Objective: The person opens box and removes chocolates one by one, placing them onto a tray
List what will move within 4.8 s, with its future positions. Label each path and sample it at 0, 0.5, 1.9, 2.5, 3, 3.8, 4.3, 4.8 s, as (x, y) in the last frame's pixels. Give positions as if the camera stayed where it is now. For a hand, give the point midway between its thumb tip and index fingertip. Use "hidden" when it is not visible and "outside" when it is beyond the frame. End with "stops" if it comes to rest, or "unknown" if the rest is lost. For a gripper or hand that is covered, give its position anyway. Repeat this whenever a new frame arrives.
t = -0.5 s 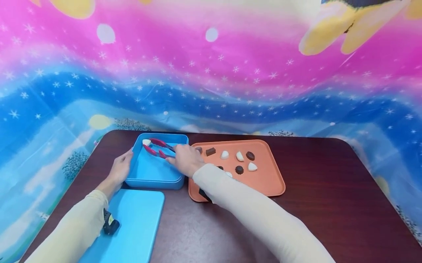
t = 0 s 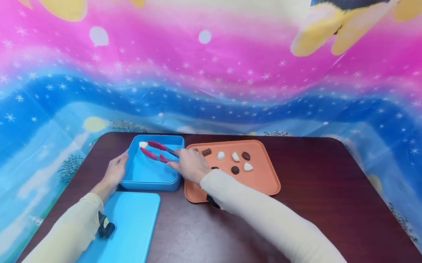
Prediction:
red-tipped metal tongs: (169, 156) (175, 158) (206, 171) (221, 178) (237, 183) (264, 191) (275, 196) (285, 199)
white triangular chocolate: (143, 145) (147, 145) (173, 153) (186, 158) (200, 161) (227, 169) (237, 173) (247, 176)
right hand: (171, 158) (177, 159) (210, 173) (226, 180) (241, 184) (270, 195) (280, 201) (290, 203)

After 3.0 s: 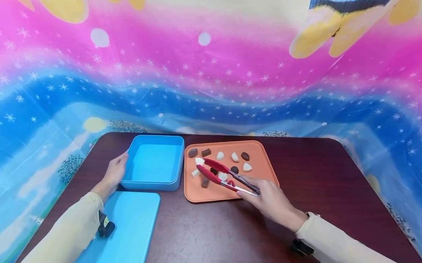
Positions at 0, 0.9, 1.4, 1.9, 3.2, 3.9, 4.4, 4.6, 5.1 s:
red-tipped metal tongs: (236, 183) (263, 191) (274, 196) (284, 199) (286, 195) (297, 183) (303, 181) (306, 180) (311, 179)
white triangular chocolate: (199, 161) (226, 169) (236, 173) (246, 176) (243, 180) stops
right hand: (240, 184) (268, 195) (279, 201) (289, 203) (291, 199) (303, 188) (308, 186) (311, 186) (315, 185)

